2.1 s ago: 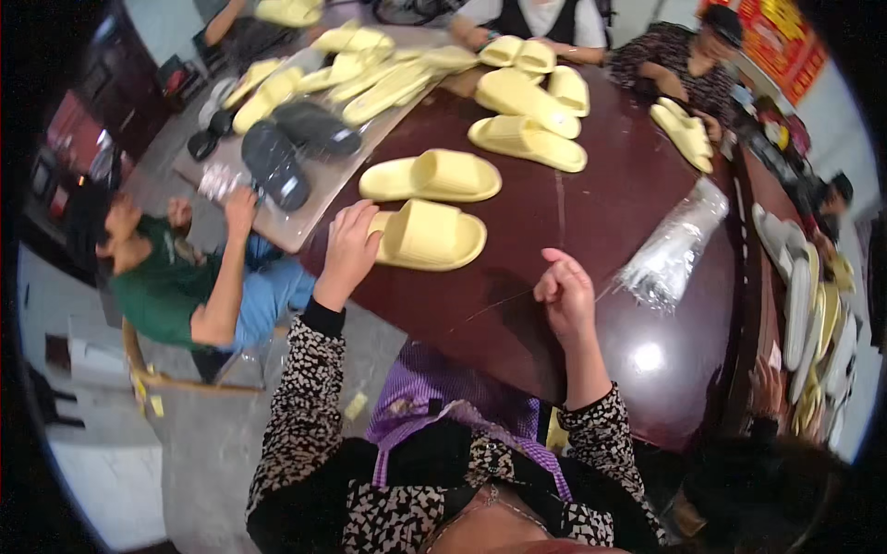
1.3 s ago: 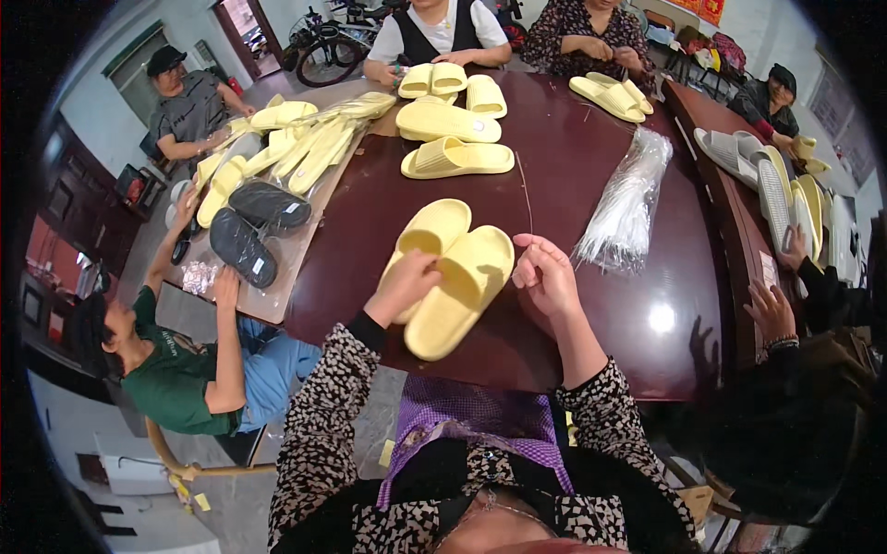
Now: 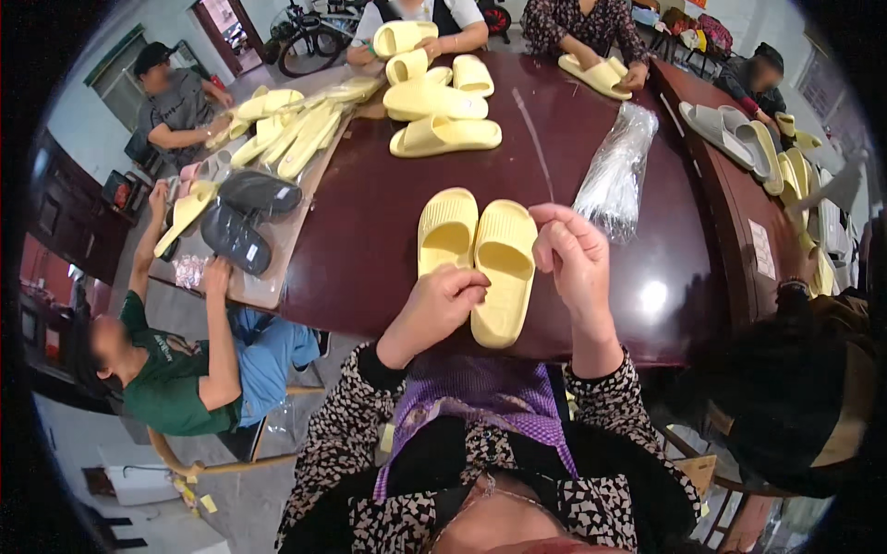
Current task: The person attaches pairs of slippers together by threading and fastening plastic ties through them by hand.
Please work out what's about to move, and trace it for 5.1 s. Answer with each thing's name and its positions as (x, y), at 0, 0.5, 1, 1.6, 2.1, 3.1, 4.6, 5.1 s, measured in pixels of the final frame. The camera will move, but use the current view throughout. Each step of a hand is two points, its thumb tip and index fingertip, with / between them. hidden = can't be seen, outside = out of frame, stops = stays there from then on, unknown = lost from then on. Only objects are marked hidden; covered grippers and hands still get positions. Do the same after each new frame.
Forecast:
thin clear plastic tie: (550, 197) (523, 344) (523, 324) (536, 280) (540, 249) (536, 256) (538, 254) (458, 179)
left hand: (479, 286)/(483, 277) (469, 340)/(473, 330) (471, 335)/(468, 327) (472, 316)/(467, 315) (480, 312)/(473, 312) (476, 307)/(470, 308) (451, 263)/(455, 261) (455, 244)/(459, 238)
right hand: (553, 223)/(533, 213) (545, 305)/(529, 304) (534, 293)/(521, 294) (551, 258)/(543, 266) (510, 205)/(530, 209) (491, 207)/(498, 208) (505, 188)/(507, 187) (460, 188)/(459, 186)

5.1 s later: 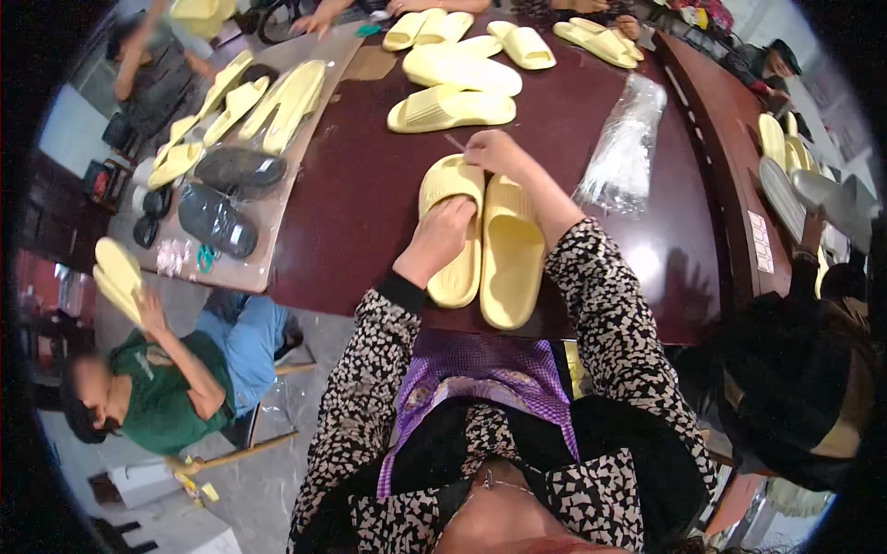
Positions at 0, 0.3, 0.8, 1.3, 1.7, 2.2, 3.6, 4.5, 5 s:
yellow slipper: (452, 229) (453, 235) (460, 273) stops
thin clear plastic tie: (463, 150) (444, 156) (445, 151) (438, 172) (475, 165) (468, 180) (467, 182) (465, 193) (457, 193)
left hand: (463, 220)/(467, 214) (462, 225)/(463, 222) (433, 184)/(437, 167) (441, 180)/(443, 176) (460, 179)/(462, 182) (463, 178)/(465, 178) (460, 179)/(459, 181) (459, 185)/(462, 187) (453, 186)/(455, 189)
right hand: (464, 158)/(462, 157) (446, 160)/(448, 159) (455, 156)/(456, 157) (452, 172)/(453, 170) (487, 178)/(483, 177) (484, 190)/(480, 187) (484, 192)/(481, 190) (482, 195)/(475, 192) (475, 195)/(474, 192)

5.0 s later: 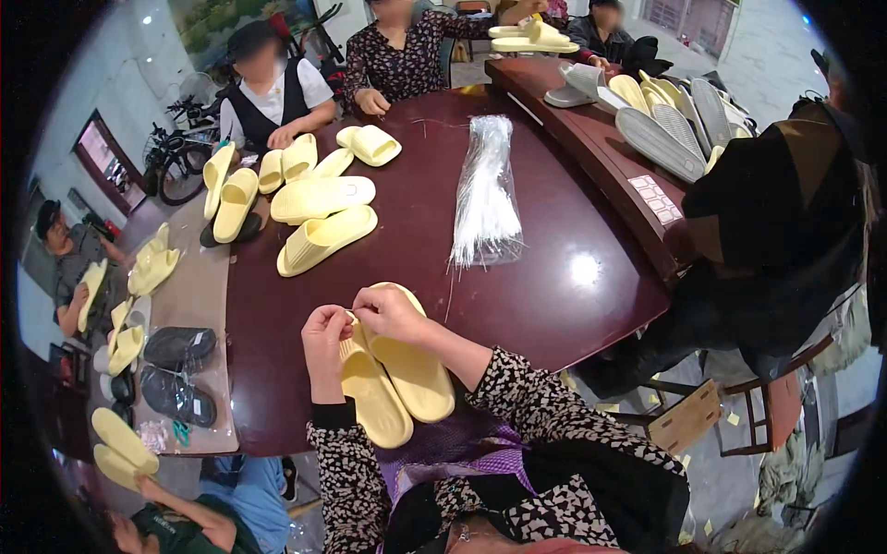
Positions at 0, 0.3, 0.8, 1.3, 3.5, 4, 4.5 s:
yellow slipper: (412, 360) (412, 360) (412, 360) (412, 360) (412, 360) (412, 360) (414, 342)
thin clear plastic tie: (351, 313) (352, 314) (354, 317) (355, 323) (286, 406) (286, 406) hidden
right hand: (360, 311)/(359, 308) (360, 312)/(362, 311) (361, 313)/(364, 313) (363, 316)/(364, 316) (496, 532)/(466, 484) (605, 479)/(564, 446) (418, 348)/(413, 337)

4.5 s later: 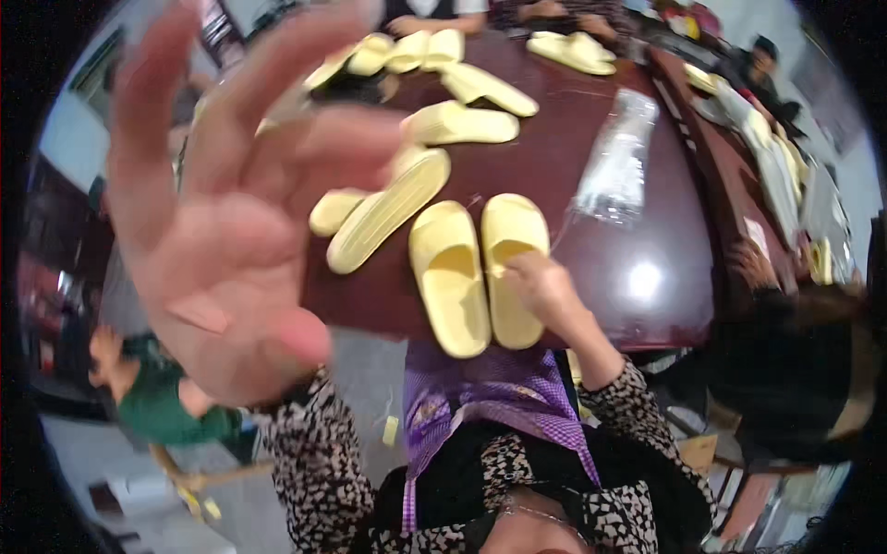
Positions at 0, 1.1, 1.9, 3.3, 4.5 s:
yellow slipper: (449, 277) (585, 251) (728, 191) (766, 150) hidden
yellow slipper: (516, 266) (644, 224) (762, 222) (806, 145) hidden
yellow slipper: (340, 208) (340, 208) (340, 208) (382, 213) (394, 208)
yellow slipper: (389, 211) (407, 231) (412, 246) (441, 232) (456, 218)
thin clear plastic tie: hidden hidden hidden (557, 228) (594, 193)
left hand: (350, 405)/outside (379, 291)/(374, 262) (365, 279)/(355, 256) (414, 201)/(394, 205) (564, 218)/(572, 207)
right hand: (512, 274)/(511, 262) (598, 225)/(598, 234) (750, 191)/(741, 192) (578, 214)/(561, 211) (582, 209)/(581, 208)

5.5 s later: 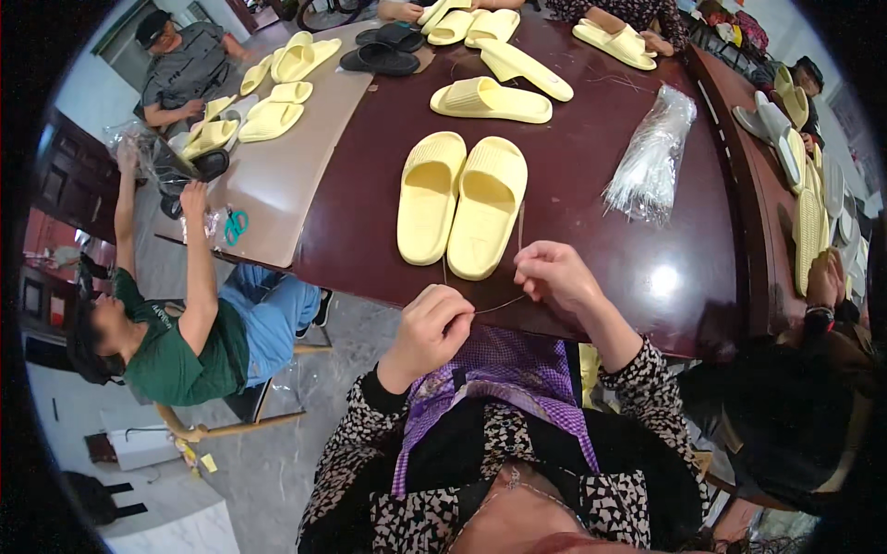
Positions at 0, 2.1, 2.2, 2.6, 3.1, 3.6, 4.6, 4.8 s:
yellow slipper: (430, 197) (428, 203) (430, 203) (431, 202) (438, 201) (432, 208) (433, 228) (427, 250)
thin clear plastic tie: (504, 303) (505, 132) (506, 133) (492, 131) (453, 127) (424, 142) (444, 139) (439, 161)
left hand: (468, 312)/(468, 307) (440, 206)/(439, 204) (440, 204)/(440, 202) (447, 191)/(448, 192) (457, 196)/(461, 193) (445, 197)/(449, 195) (454, 228)/(449, 206) (446, 245)/(443, 229)
right hand: (523, 260)/(520, 262) (513, 127)/(511, 128) (512, 126)/(510, 127) (501, 117)/(495, 119) (455, 127)/(452, 124) (431, 152)/(431, 145) (449, 145)/(450, 147) (448, 163)/(450, 164)

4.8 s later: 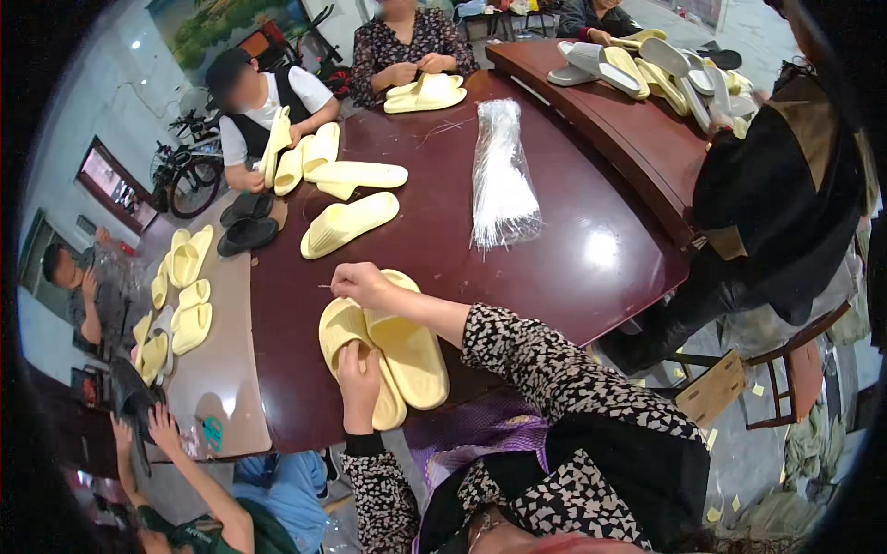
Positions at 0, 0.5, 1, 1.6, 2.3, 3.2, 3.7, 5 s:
thin clear plastic tie: (328, 288) (362, 285) (367, 269) (365, 275) (365, 285) (365, 285) (376, 280) hidden
left hand: (371, 349)/(362, 339) (354, 290)/(356, 282) (361, 284)/(363, 284) (357, 282)/(363, 282) (356, 287)/(362, 287) (359, 284)/(363, 287) (373, 287)/(377, 287) (329, 281)/(334, 281)
right hand: (336, 286)/(338, 286) (373, 284)/(368, 283) (381, 275)/(378, 273) (378, 280)/(374, 278) (378, 284)/(372, 282) (377, 284)/(373, 281) (384, 282)/(380, 280) (406, 325)/(395, 315)

